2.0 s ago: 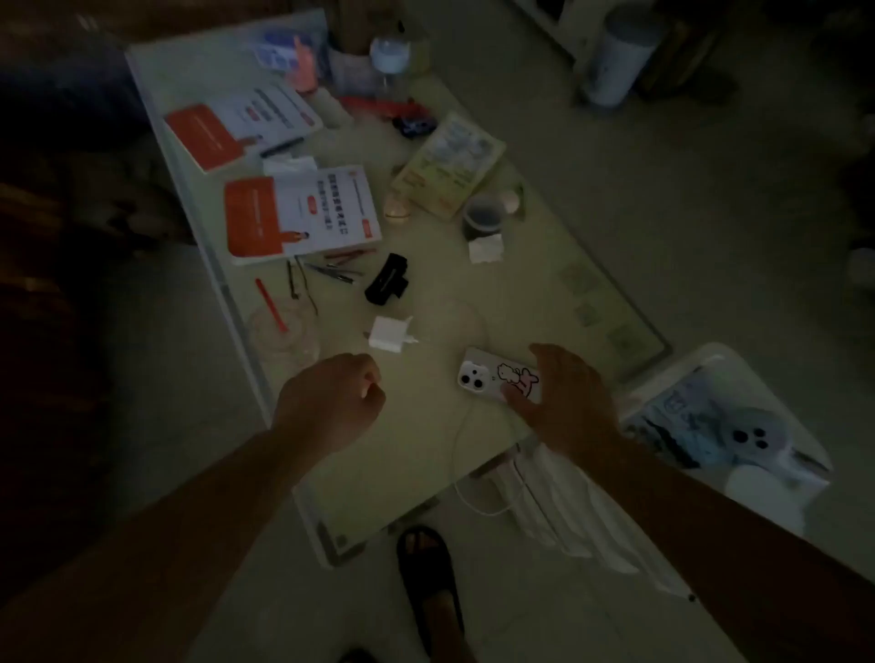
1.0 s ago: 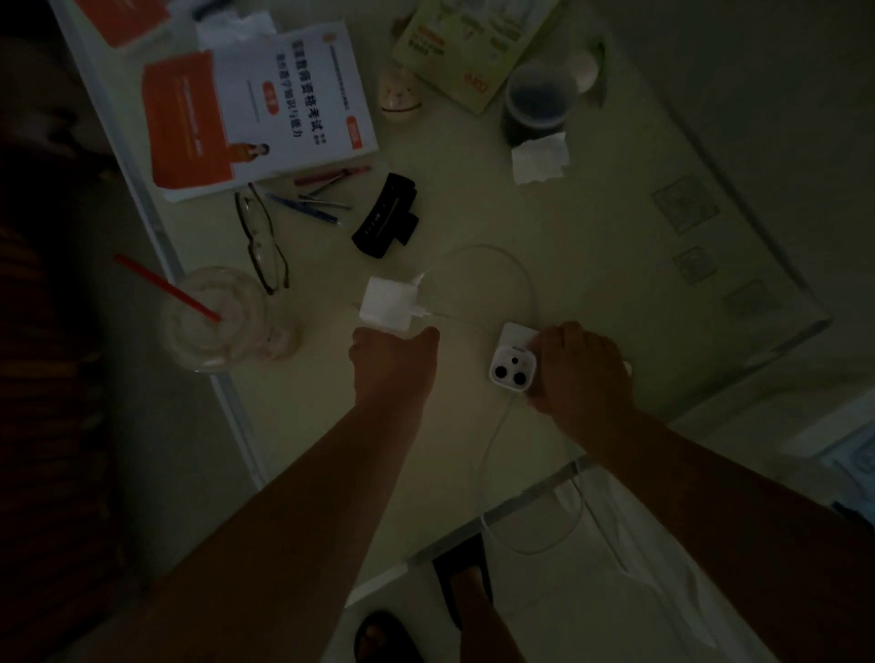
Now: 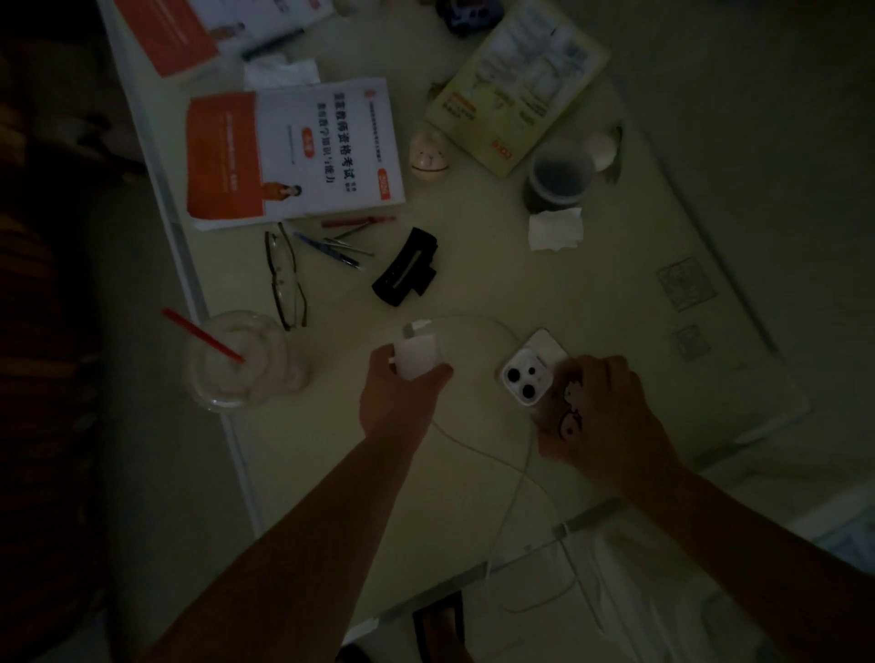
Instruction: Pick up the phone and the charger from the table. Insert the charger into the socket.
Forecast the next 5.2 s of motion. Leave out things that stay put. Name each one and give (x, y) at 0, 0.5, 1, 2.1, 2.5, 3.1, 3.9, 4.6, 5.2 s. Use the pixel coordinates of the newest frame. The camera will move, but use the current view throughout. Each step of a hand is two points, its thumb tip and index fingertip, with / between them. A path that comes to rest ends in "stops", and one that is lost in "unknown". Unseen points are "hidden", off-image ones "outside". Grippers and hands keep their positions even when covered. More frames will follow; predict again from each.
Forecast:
smartphone in cartoon case: (558, 394) (538, 387) (504, 398) outside hidden outside outside outside outside
white charger adapter: (417, 357) (455, 361) (460, 374) hidden hidden hidden hidden outside outside
white charging cable: (520, 474) (527, 475) (505, 498) outside hidden outside outside outside outside
left hand: (448, 366)/(407, 349) (490, 372)/(481, 369) (488, 370)/(502, 380) unknown
right hand: (540, 442)/(566, 380) (509, 420)/(552, 370) (476, 416)/(506, 376) unknown

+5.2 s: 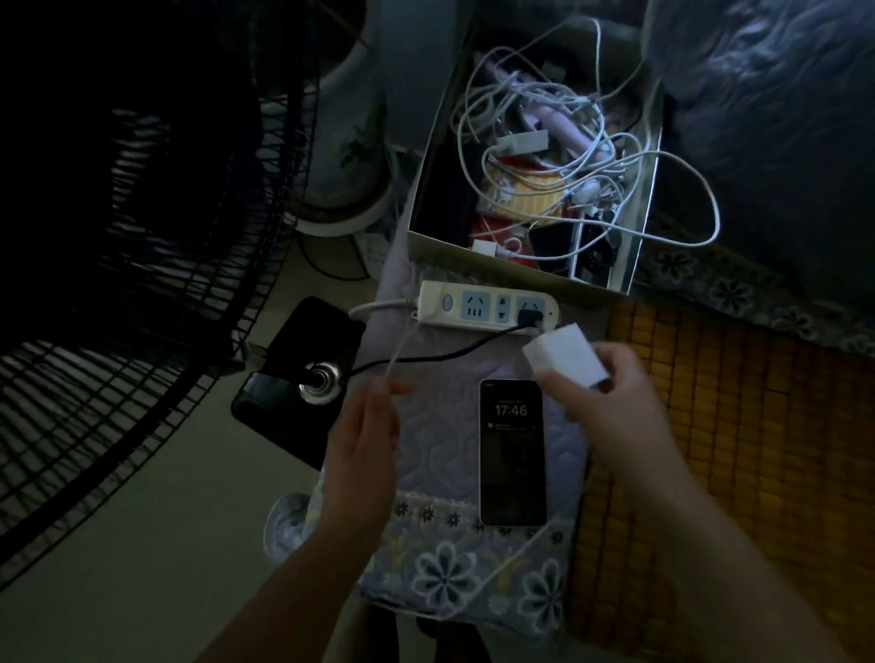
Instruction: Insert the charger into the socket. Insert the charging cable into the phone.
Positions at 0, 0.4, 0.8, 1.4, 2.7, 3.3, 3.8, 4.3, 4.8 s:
white charger adapter: (565, 358) (509, 277) (487, 284) (472, 290) (481, 285) stops
white charging cable: (492, 577) (555, 580) (561, 568) (564, 570) (592, 576) (599, 598) outside outside outside
left hand: (381, 384)/(413, 396) (339, 393)/(372, 388) (346, 400)/(378, 397) (361, 396)/(392, 397) (396, 375)/(436, 383) (542, 559)/(552, 566) (533, 472)/(471, 446) (518, 470)/(488, 471) (519, 469)/(503, 460)
right hand: (541, 369)/(574, 345) (510, 305)/(513, 241) (493, 306)/(483, 251) (473, 300)/(470, 257) (488, 255)/(479, 247) (621, 502)/(603, 473) (614, 593)/(601, 583) (568, 606)/(543, 604) (562, 607)/(546, 602)

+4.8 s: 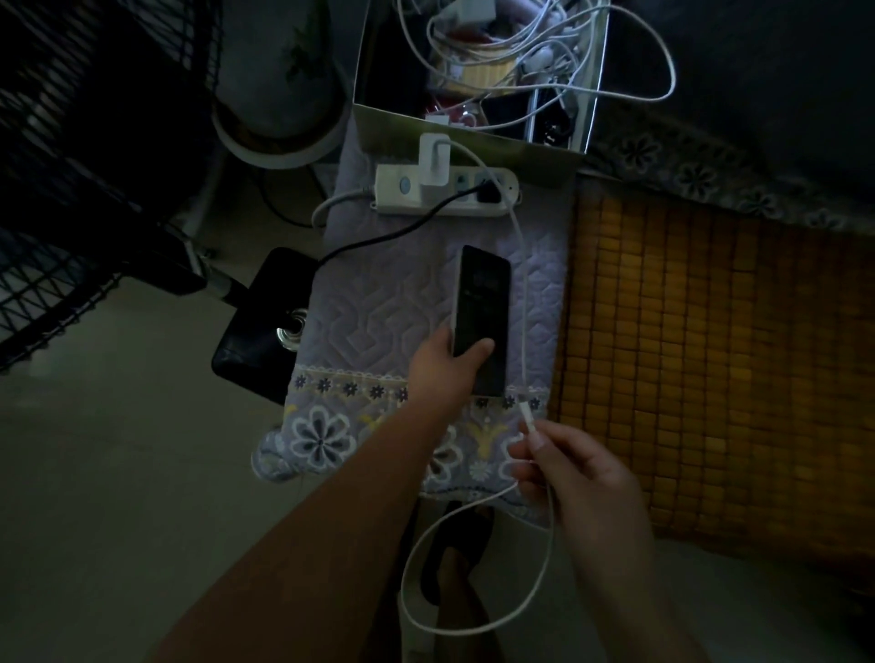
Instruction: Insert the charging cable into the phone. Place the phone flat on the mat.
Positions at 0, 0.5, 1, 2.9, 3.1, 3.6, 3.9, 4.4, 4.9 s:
smartphone in cartoon case: (481, 321) (433, 281) (451, 279) (417, 262) (433, 281) (459, 290) (473, 290) (486, 301) (474, 304)
white charging cable: (437, 629) (411, 580) (430, 640) (771, 394) (661, 376) (554, 203) stops
left hand: (489, 339)/(474, 338) (446, 296)/(441, 281) (468, 301)/(459, 280) (444, 305)/(438, 264) (458, 314)/(452, 284) (486, 321)/(474, 298) (432, 275)/(488, 287) (372, 250)/(422, 255) (390, 303)/(410, 287)
right hand: (532, 433)/(515, 427) (447, 424)/(458, 417) (458, 418)/(462, 410) (689, 511)/(707, 467) (660, 446)/(675, 371) (424, 416)/(514, 312) (440, 398)/(540, 311) (519, 388)/(563, 269) (523, 359)/(528, 246)

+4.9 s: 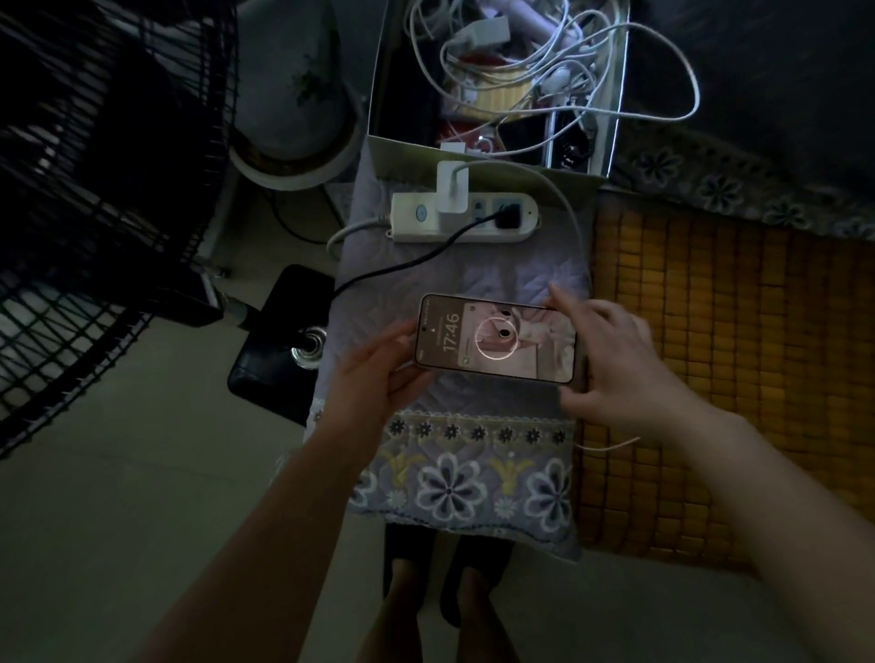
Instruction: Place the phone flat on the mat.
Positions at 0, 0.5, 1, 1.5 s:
smartphone in cartoon case: (496, 339) (481, 341) stops
left hand: (410, 340)/(430, 323) (402, 344)/(418, 320) (404, 350)/(417, 319) (424, 398)/(402, 322)
right hand: (548, 393)/(552, 278) (536, 390)/(532, 286) (528, 386)/(525, 288) (525, 382)/(522, 287)

